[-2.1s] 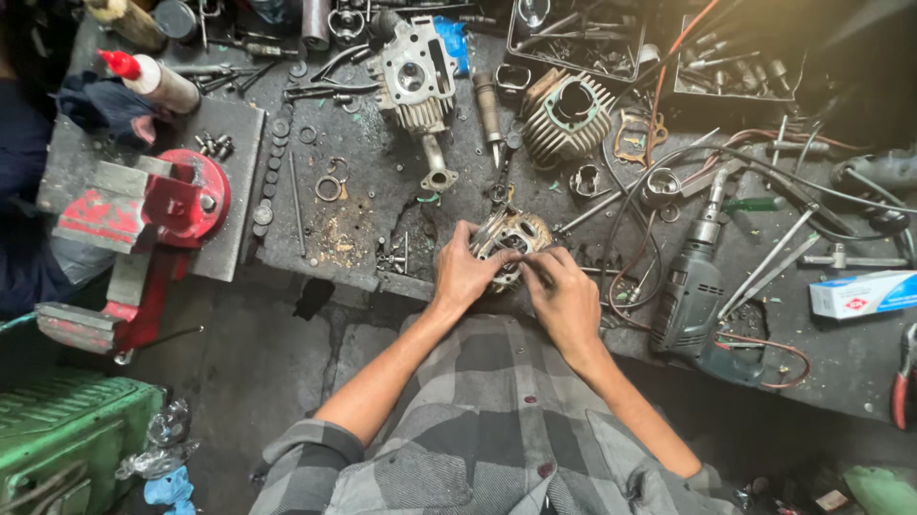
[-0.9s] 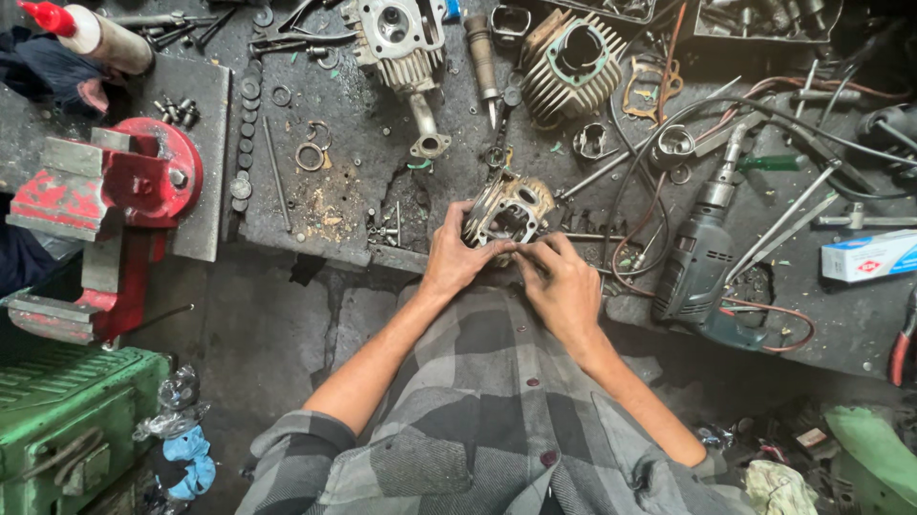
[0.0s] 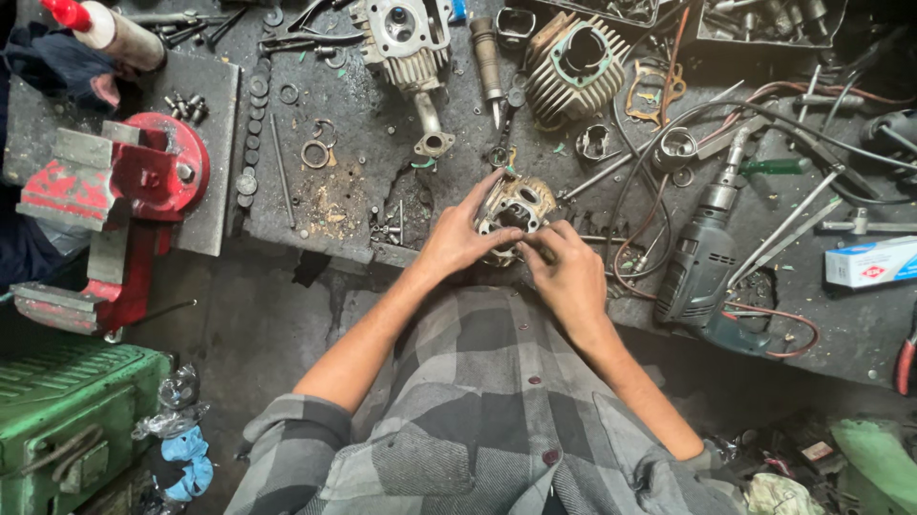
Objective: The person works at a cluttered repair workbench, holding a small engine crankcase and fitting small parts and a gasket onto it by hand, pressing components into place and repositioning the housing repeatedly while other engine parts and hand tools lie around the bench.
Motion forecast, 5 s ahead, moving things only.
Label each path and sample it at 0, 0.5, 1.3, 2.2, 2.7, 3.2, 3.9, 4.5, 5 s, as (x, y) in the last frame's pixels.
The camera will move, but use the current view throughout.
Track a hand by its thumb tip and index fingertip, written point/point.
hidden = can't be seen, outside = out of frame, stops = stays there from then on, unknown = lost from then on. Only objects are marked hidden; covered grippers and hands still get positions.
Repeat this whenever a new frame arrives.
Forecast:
left hand: (521, 237)/(500, 165) (521, 238)/(493, 175) (517, 245)/(507, 168) (520, 233)/(495, 165) (529, 224)/(499, 180) (535, 213)/(496, 174) (520, 228)/(494, 181) (521, 237)/(500, 178) (519, 234)/(489, 184)
right hand: (521, 246)/(531, 241) (523, 249)/(530, 243) (519, 256)/(528, 246) (525, 242)/(537, 240) (530, 235)/(540, 237) (533, 225)/(544, 230) (523, 240)/(536, 238) (516, 251)/(529, 246) (522, 242)/(535, 237)

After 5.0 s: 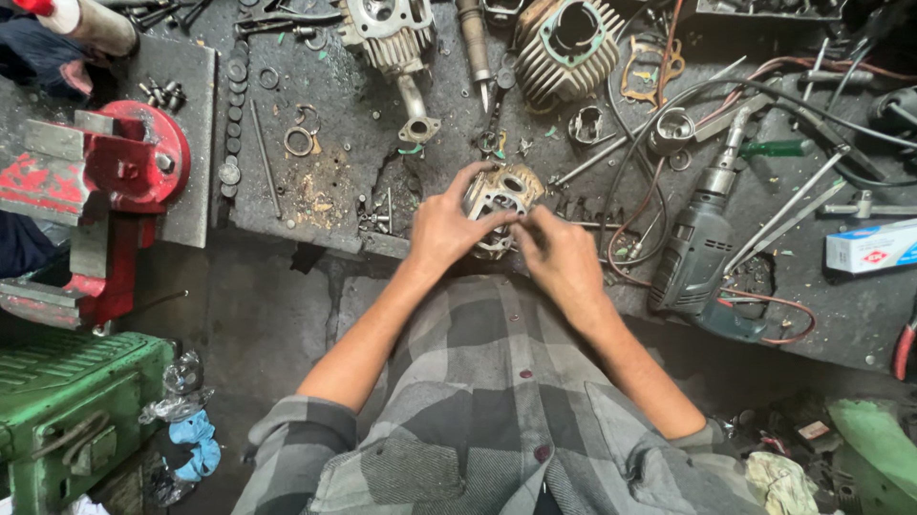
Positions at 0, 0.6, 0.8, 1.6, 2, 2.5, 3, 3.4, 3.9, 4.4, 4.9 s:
small metal engine housing with attached cable: (502, 202) (499, 209) (499, 207) (498, 208) (498, 208) (498, 201) (491, 203) (491, 203) (465, 203) (469, 208) (465, 215)
thin metal pin: hidden hidden hidden hidden hidden hidden hidden hidden hidden (558, 208) (516, 225)
left hand: (510, 221)/(480, 170) (501, 265)/(466, 170) (500, 267)/(464, 167) (457, 216)/(463, 200) (465, 224)/(437, 168) (505, 249)/(499, 237) (448, 219)/(440, 212) (501, 250)/(436, 187) (423, 164)/(412, 134) (494, 232)/(424, 176) (462, 197)/(474, 151)
right hand: (514, 230)/(527, 224) (544, 242)/(554, 234) (571, 207)/(582, 197) (571, 230)/(578, 208) (541, 261)/(543, 246) (575, 221)/(581, 210) (573, 232)/(580, 221) (573, 230)/(579, 219) (571, 230)/(576, 220) (567, 229)/(570, 218) (531, 239)/(533, 226)

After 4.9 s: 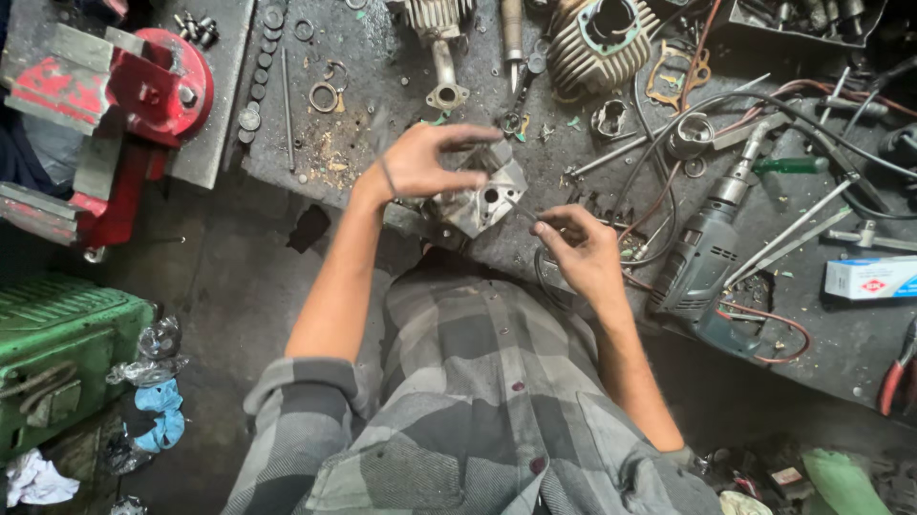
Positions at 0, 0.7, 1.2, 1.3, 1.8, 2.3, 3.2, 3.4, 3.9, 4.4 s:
small metal engine housing with attached cable: (480, 192) (486, 193) (486, 181) (492, 178) (499, 175) (499, 175) (507, 153) (508, 148) (518, 142) (512, 142)
thin metal pin: (526, 213) (541, 200) (524, 220) (507, 225) (511, 224) (511, 223) (530, 212) (533, 208) stops
left hand: (478, 175)/(496, 130) (481, 239)/(453, 170) (460, 221)/(456, 150) (475, 229)/(455, 154) (513, 228)/(457, 149) (514, 227)/(461, 153) (532, 212)/(462, 156) (535, 211)/(466, 150) (535, 212)/(489, 115) (526, 189)/(495, 128)
right hand: (539, 229)/(543, 217) (551, 215)/(556, 203) (537, 235)/(541, 222) (521, 240)/(524, 229) (519, 234)/(522, 221) (521, 232)/(526, 220) (539, 222)/(542, 208) (542, 219)/(545, 207) (546, 211)/(547, 197) (542, 200)/(544, 189)

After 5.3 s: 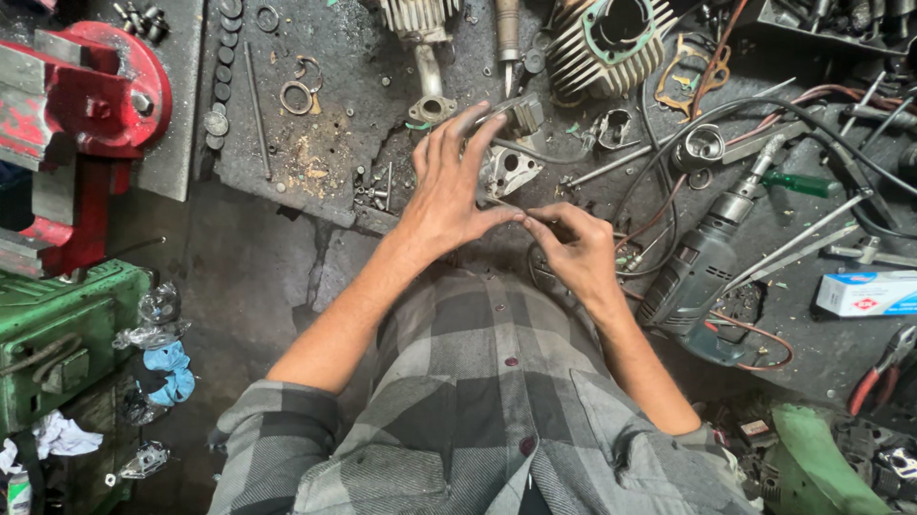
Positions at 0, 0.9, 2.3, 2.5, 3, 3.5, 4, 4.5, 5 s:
small metal engine housing with attached cable: (509, 149) (511, 149) (507, 149) (509, 146) (507, 148) (500, 156) (497, 150) (492, 147) (489, 155)
left hand: (517, 224)/(497, 115) (525, 195)/(493, 144) (500, 198)/(482, 138) (508, 179)/(487, 138) (504, 201)/(488, 134) (500, 216)/(469, 170) (507, 214)/(470, 169) (497, 197)/(482, 173) (463, 202)/(432, 154)
right hand: (526, 219)/(532, 211) (534, 208)/(541, 202) (517, 214)/(526, 208) (522, 193)/(534, 193) (516, 208)/(521, 201) (514, 225)/(519, 213) (518, 222)/(527, 216) (575, 193)/(579, 196) (636, 152)/(677, 102)

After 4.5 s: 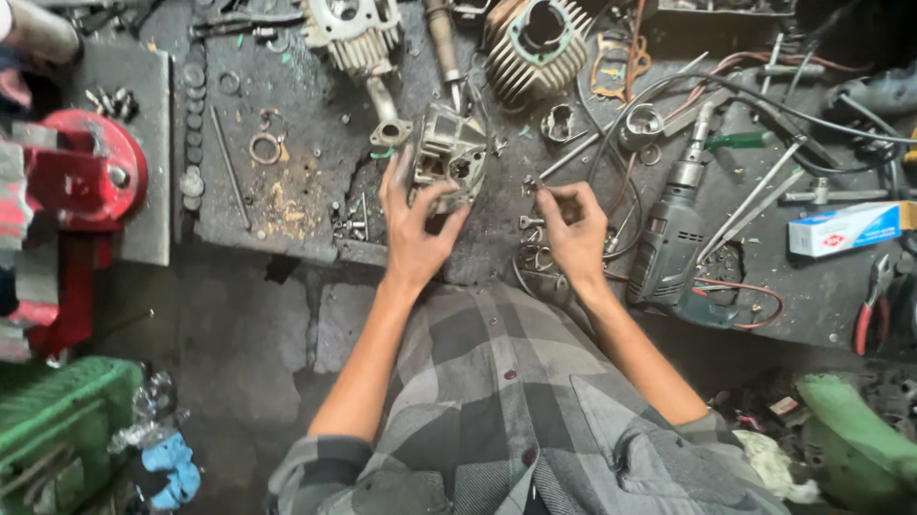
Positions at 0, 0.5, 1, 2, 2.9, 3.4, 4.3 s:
small metal engine housing with attached cable: (453, 157) (451, 164) (451, 164) (449, 155) (442, 157) (442, 157) (431, 156)
left hand: (469, 207)/(450, 186) (437, 216)/(400, 178) (457, 216)/(431, 203) (453, 212)/(457, 174) (441, 209)/(448, 178) (430, 203)/(437, 171) (392, 200)/(408, 165)
right hand: (542, 193)/(547, 195) (590, 146)/(614, 95) (552, 141)/(553, 120) (469, 188)/(482, 166) (483, 179)/(481, 154) (470, 179)/(466, 144) (441, 174)/(438, 138)

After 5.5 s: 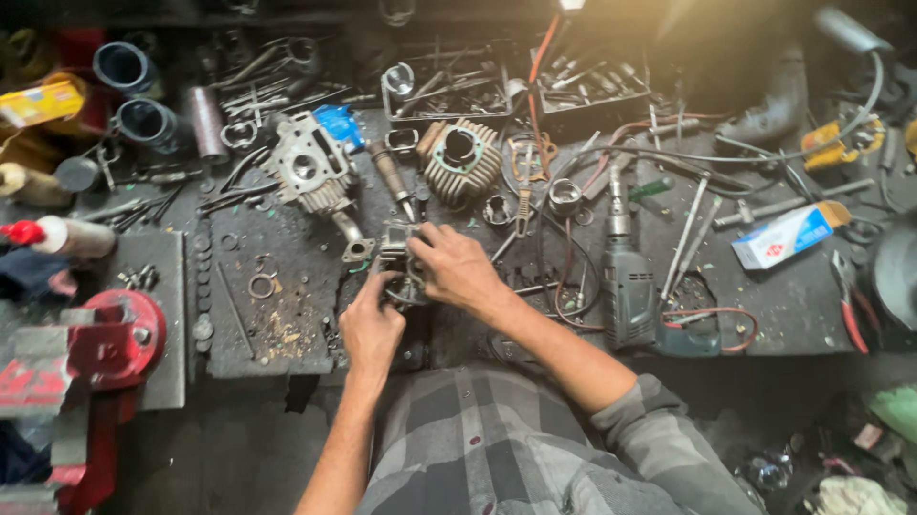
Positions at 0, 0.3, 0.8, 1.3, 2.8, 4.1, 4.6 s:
small metal engine housing with attached cable: (405, 262) (408, 262) (420, 258) (427, 254) stops
left hand: (386, 304)/(393, 272) (392, 299)/(399, 270) (404, 294)/(408, 272) (404, 295)/(411, 270) (415, 288)/(415, 267) stops
right hand: (429, 271)/(417, 249) (429, 265)/(421, 245) (439, 262)/(446, 246) (489, 246)/(489, 228) (453, 244)/(448, 225) stops

